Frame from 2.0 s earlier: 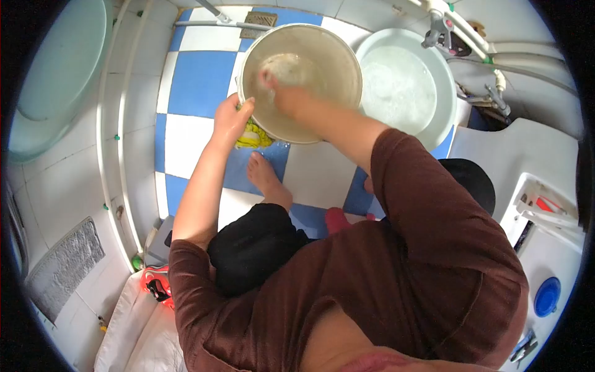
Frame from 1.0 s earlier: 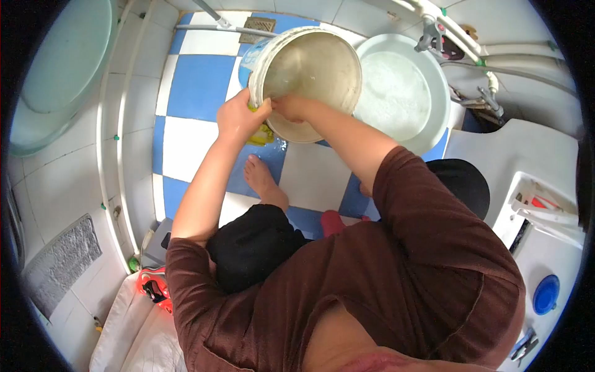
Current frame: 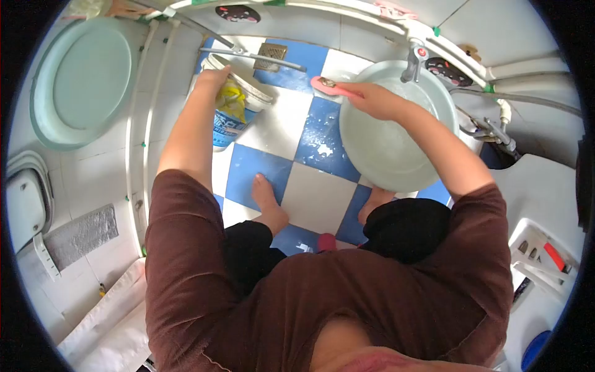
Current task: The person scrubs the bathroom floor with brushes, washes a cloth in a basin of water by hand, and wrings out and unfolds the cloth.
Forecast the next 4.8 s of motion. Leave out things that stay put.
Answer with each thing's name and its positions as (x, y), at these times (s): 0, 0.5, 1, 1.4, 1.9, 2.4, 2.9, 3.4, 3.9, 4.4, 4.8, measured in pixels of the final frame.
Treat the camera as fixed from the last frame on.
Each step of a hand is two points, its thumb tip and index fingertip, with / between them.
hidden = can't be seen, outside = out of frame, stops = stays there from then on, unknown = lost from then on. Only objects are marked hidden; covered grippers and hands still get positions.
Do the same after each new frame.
white bucket with blue label: (234, 100) (211, 90) (287, 101) (286, 100) (282, 102) (273, 100) (248, 116) (240, 114) (234, 115) (244, 119) (245, 114)
pink scrub brush: (335, 88) (362, 101) (446, 129) (458, 135) (448, 123) (461, 136) (443, 128) (226, 100) (236, 106) (246, 111) (253, 116)
yellow cloth: (231, 100) (236, 100) (263, 138) (284, 132) (287, 129) (244, 131) (212, 156) (208, 158) (206, 162) (214, 166) (212, 160)
pale green basin: (398, 126) (398, 126) (397, 126) (393, 123) (376, 118) (390, 122) (397, 124) (387, 121) stops
left hand: (230, 66)/(217, 77) (242, 66)/(225, 74) (279, 104)/(260, 106) (305, 104)/(279, 103) (310, 103)/(288, 98) (261, 102)/(249, 100) (214, 129)/(210, 125) (209, 134)/(197, 118) (203, 137)/(191, 123) (214, 146)/(204, 127) (210, 138)/(202, 120)
right hand: (353, 98)/(337, 86) (381, 120)/(373, 116) (453, 146)/(462, 134) (450, 152)/(451, 148) (439, 144)/(438, 132) (451, 153)/(450, 144) (449, 145)/(452, 129) (242, 110)/(228, 100) (249, 126)/(251, 122) (221, 105)/(225, 94) (214, 113)/(215, 98)

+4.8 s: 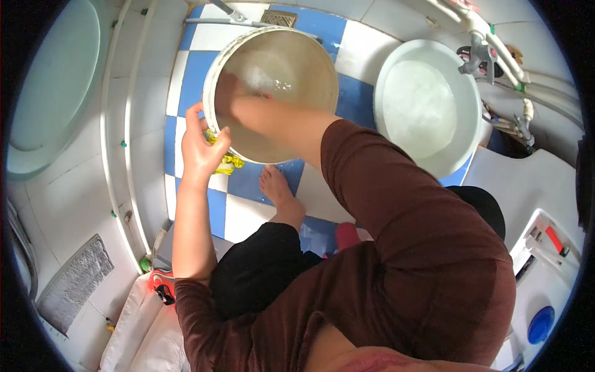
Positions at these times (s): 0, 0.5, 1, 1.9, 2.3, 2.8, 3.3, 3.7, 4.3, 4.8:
white bucket with blue label: (271, 95) (290, 96) (297, 103) (289, 103) (283, 102) (284, 120) (299, 114) (302, 109) (293, 107) (286, 109)
pink scrub brush: (264, 96) (274, 69) (284, 87) (302, 120) (308, 70) (326, 80) (299, 74) (289, 125) (276, 78) (297, 62)
yellow cloth: (228, 162) (240, 156) (250, 158) (246, 155) (241, 153) (255, 162) (257, 160) (250, 158) (241, 157) (245, 157)
left hand: (222, 130)/(208, 105) (234, 125)/(225, 107) (243, 126)/(228, 103) (238, 122)/(225, 98) (236, 120)/(222, 95) (262, 116)/(249, 78) (268, 118)/(257, 79) (257, 117)/(250, 79) (246, 120)/(231, 85) (248, 120)/(234, 83)
right hand: (213, 94)/(213, 75) (274, 88)/(276, 67) (296, 131)/(303, 128) (301, 132)/(309, 124) (319, 82)/(311, 75) (328, 81)/(323, 74) (296, 88)/(291, 71) (272, 121)/(277, 120) (284, 92)/(288, 81) (306, 78)/(305, 61)

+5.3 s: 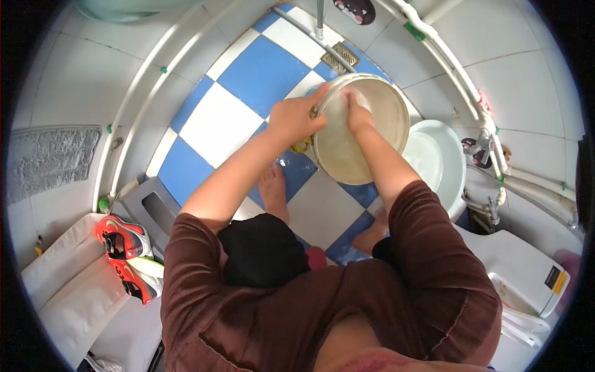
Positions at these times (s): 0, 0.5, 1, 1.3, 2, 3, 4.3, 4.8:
white bucket with blue label: (355, 128) (342, 123) (279, 133) (211, 162) (184, 129) (199, 103) (186, 118) (192, 102)
pink scrub brush: (351, 99) (338, 155) (371, 152) (330, 161) (232, 74) (225, 69) (227, 55) (248, 57)
yellow cloth: (301, 145) (284, 145) (240, 174) (195, 199) (164, 179) (180, 124) (174, 162) (177, 155)
left hand: (323, 119)/(326, 87) (297, 116)/(293, 89) (237, 143)/(219, 119) (176, 171)/(161, 158) (150, 146)/(137, 136) (169, 85)/(155, 101) (147, 133)/(144, 133) (152, 126)/(151, 124)
right hand: (348, 108)/(350, 101) (332, 156)/(339, 156) (369, 145)/(370, 156) (336, 155)/(345, 170) (236, 80)/(238, 68) (238, 73)/(231, 60) (214, 62)/(218, 52) (254, 67)/(255, 60)

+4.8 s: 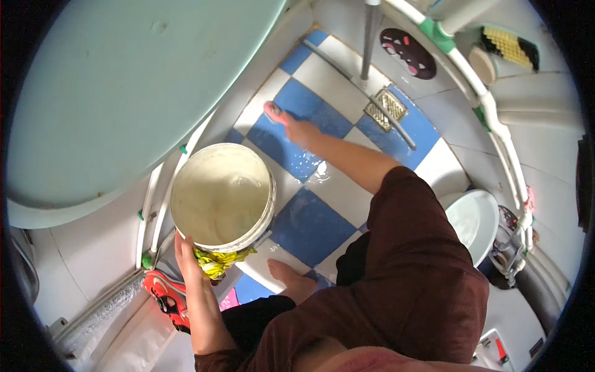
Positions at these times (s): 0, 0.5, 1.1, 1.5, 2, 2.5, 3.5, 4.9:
white bucket with blue label: (223, 198) (244, 182) (247, 182) (249, 190) (250, 182) (235, 189) (237, 198) (221, 201)
pink scrub brush: (278, 114) (362, 151) (385, 158) stops
yellow cloth: (220, 261) (233, 249) (235, 248) (230, 245) (228, 237) (218, 254) (226, 240) (213, 263)
long brush with yellow and black bristles: (508, 47) (508, 47) (508, 47) (509, 39) (386, 86) (318, 122) (293, 78) (271, 87)
left hand: (188, 238)/(184, 224) (212, 227)/(206, 208) (222, 223)/(210, 209) (220, 222)/(204, 207) (217, 213)/(210, 202) (200, 228)/(198, 224) (193, 219)/(209, 213) (181, 239)/(192, 238)
right hand: (287, 128)/(287, 116) (379, 167)/(379, 159) (517, 154)/(523, 135) (526, 59)/(529, 41) unknown

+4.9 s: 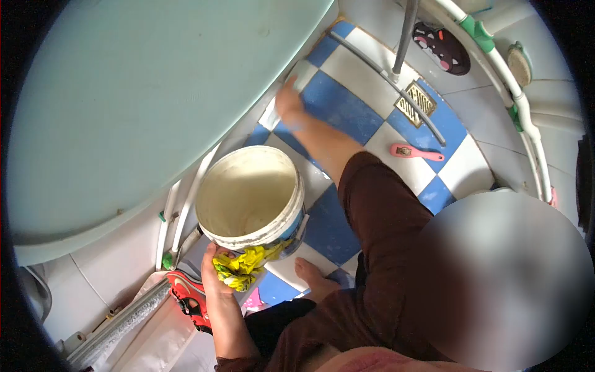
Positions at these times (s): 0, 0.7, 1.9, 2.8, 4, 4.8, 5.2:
white bucket with blue label: (251, 200) (253, 212) (252, 216) (270, 213) stops
yellow cloth: (244, 266) (240, 278) (235, 276) (382, 119) (385, 138) stops
long brush with yellow and black bristles: (297, 80) (311, 58) (423, 83) (374, 100) (334, 42) (350, 29) (352, 28)
floor squeegee with metal pole: (391, 80) (391, 80) (391, 80) (367, 132) (376, 136) stops
left hand: (209, 242)/(220, 240) (210, 253)/(222, 249) (221, 247)/(220, 249) (407, 64)/(382, 59) (390, 99)/(379, 92) (387, 97)/(376, 90) (386, 103)/(375, 96)
right hand: (280, 93)/(298, 79) (293, 75)/(311, 60) (410, 102)/(420, 89) (381, 118)/(381, 103) (334, 57)/(333, 45) (357, 43)/(352, 33) (364, 42)/(355, 30)

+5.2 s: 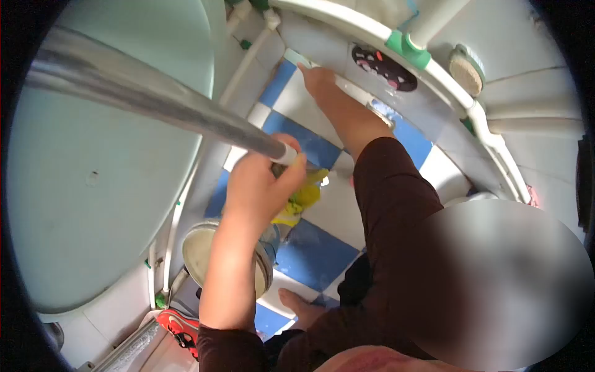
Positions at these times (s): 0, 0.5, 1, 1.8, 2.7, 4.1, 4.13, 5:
yellow cloth: (301, 197) (304, 194) (301, 198) (313, 201) (355, 232) (456, 300) (461, 299) (290, 359)
long brush with yellow and black bristles: (298, 61) (302, 63) (288, 74) (315, 116) (424, 170) (471, 268) (472, 270) (411, 265)
floor squeegee with metal pole: (324, 175) (325, 174) (324, 176) (330, 175) (375, 162) stops
left hand: (301, 161)/(293, 154) (300, 155)/(296, 152) (303, 161)/(295, 153) (311, 157)/(303, 152) (379, 193)/(367, 170) (457, 297)/(459, 291) (463, 294)/(464, 289) (269, 366)/(276, 356)
right hand: (312, 74)/(302, 62) (309, 79)/(309, 70) (292, 92)/(285, 78) (328, 136)/(328, 120) (431, 184)/(420, 182) (460, 281)/(456, 275) (461, 282)/(457, 276) (417, 281)/(417, 270)

